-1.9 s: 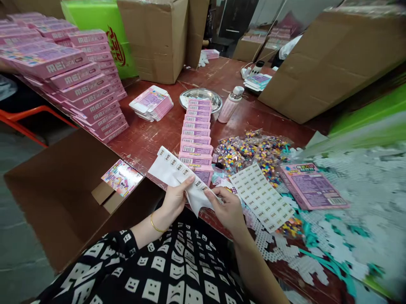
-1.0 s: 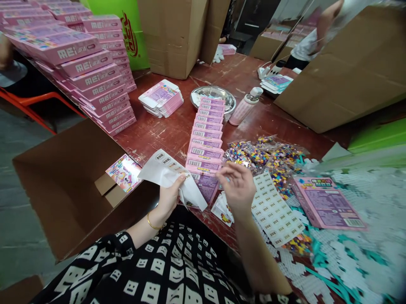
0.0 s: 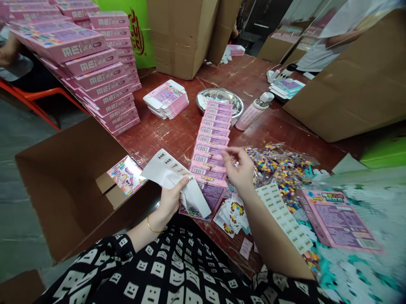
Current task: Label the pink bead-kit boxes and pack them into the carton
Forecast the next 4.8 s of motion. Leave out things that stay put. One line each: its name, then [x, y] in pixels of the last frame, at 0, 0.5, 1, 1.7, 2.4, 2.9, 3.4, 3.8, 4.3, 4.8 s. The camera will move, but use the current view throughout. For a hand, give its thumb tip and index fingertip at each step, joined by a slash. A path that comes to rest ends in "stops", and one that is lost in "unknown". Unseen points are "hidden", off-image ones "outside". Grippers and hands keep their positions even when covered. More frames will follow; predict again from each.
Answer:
white sticker label sheet: [174, 179] [196, 204] [200, 206] [196, 210] [193, 203] [192, 203] [202, 197] [205, 206] [205, 205] [205, 213]
left hand: [188, 176]/[183, 171] [181, 189]/[175, 172] [189, 180]/[187, 178] [183, 178]/[182, 180] [180, 173]/[180, 176] [181, 178]/[179, 180] [190, 179]/[189, 174] [201, 181]/[198, 184] [205, 184]/[205, 186] [203, 179]/[192, 187]
right hand: [213, 158]/[216, 152] [207, 198]/[212, 201] [220, 192]/[217, 194] [217, 144]/[223, 131] [213, 134]/[217, 134] [208, 163]/[209, 161] [219, 197]/[221, 196] [226, 193]/[223, 198] [216, 189]/[217, 196] [218, 186]/[214, 179]

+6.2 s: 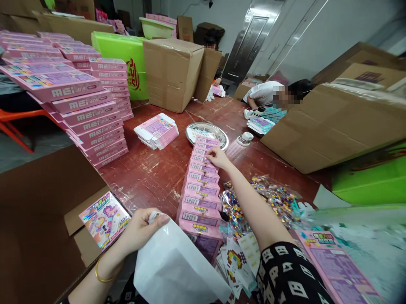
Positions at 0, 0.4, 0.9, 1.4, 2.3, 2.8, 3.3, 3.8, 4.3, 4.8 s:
white sticker label sheet: [178, 266] [192, 277] [203, 290] [202, 292] [181, 303] [151, 255] [134, 228] [159, 235] [189, 261] outside
left hand: [169, 216]/[158, 229] [181, 221]/[170, 234] [189, 233]/[191, 237] [192, 238]/[197, 239] [163, 234]/[157, 229] unknown
right hand: [205, 155]/[206, 155] [199, 191]/[202, 198] [201, 240]/[198, 243] [200, 239]/[212, 204] [231, 157]/[244, 145] [207, 150]/[206, 141] [206, 139]/[208, 142] [214, 142]/[217, 133] [237, 236]/[223, 237] [279, 274]/[284, 277]

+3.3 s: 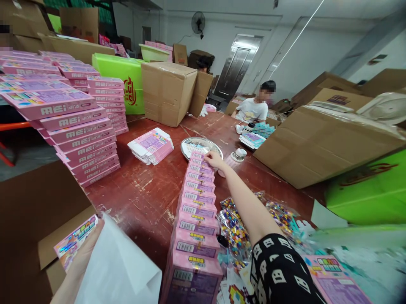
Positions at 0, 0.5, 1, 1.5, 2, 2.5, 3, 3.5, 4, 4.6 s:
white sticker label sheet: [119, 266] [149, 275] outside outside [231, 263] outside outside [202, 292] [146, 239] [123, 210]
left hand: [109, 220]/[119, 216] [108, 219]/[109, 221] [141, 273]/[134, 263] outside outside [176, 272]/[166, 206] [161, 283]/[156, 247] [147, 271]/[140, 260] [187, 276]/[177, 238] [154, 219]/[145, 211]
right hand: [201, 155]/[204, 158] [209, 160]/[213, 151] [240, 282]/[224, 279] outside outside outside/[276, 262] outside/[269, 286] outside [193, 280]/[190, 278] [219, 196]/[218, 194]

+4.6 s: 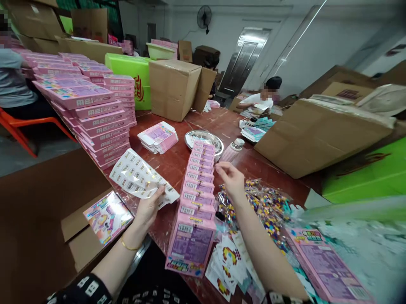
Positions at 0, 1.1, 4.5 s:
white sticker label sheet: [141, 178] [178, 151] [115, 170]
row of pink bead-kit boxes: [197, 196] [199, 186] [171, 194]
left hand: [164, 186]/[157, 181] [186, 154]/[189, 155] [126, 170]/[130, 171]
right hand: [215, 168]/[215, 169] [205, 145]/[206, 140] [205, 208]/[200, 201]

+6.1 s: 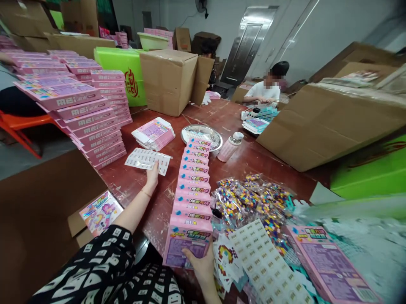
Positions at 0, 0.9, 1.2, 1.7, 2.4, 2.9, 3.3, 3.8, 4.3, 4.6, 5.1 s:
white sticker label sheet: [147, 161] [156, 246] [168, 254] [179, 249] [175, 252] [175, 259] [173, 282] outside outside [188, 292] [186, 270]
left hand: [160, 159]/[160, 157] [110, 258]/[118, 204] [147, 246]/[152, 210] [149, 215]/[149, 219] [147, 211]/[147, 217] [147, 224]/[145, 234] [148, 245]/[147, 252] [179, 262]/[172, 273] [178, 258]/[182, 257] [173, 254]/[179, 246] [168, 268]/[171, 240]
right hand: [184, 246]/[203, 228] [198, 259]/[199, 251] [214, 272]/[209, 268] [218, 246]/[219, 248] [225, 255]/[220, 260] [206, 254]/[215, 218] [229, 257]/[238, 233] [190, 230]/[191, 211] [191, 212]/[191, 212] [198, 218]/[202, 203] [203, 269]/[206, 275]

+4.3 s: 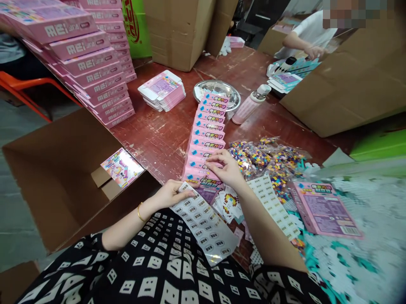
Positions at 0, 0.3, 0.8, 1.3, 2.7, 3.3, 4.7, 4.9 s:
white sticker label sheet: [203, 224] [204, 216] [205, 199] [201, 200] [198, 209] [198, 204] [203, 200] [207, 207]
left hand: [194, 195]/[197, 195] [191, 191]/[195, 188] [190, 196]/[192, 177] [187, 179]/[184, 182] [188, 192]/[182, 186] [189, 187]/[183, 182] [197, 180]/[192, 181] [198, 178]/[191, 182]
right hand: [206, 162]/[207, 162] [215, 166]/[220, 152] [220, 200]/[222, 205] [225, 195]/[223, 201] [207, 150]/[203, 139] [206, 141]/[207, 134] [220, 186]/[216, 187] [218, 186]/[217, 180]

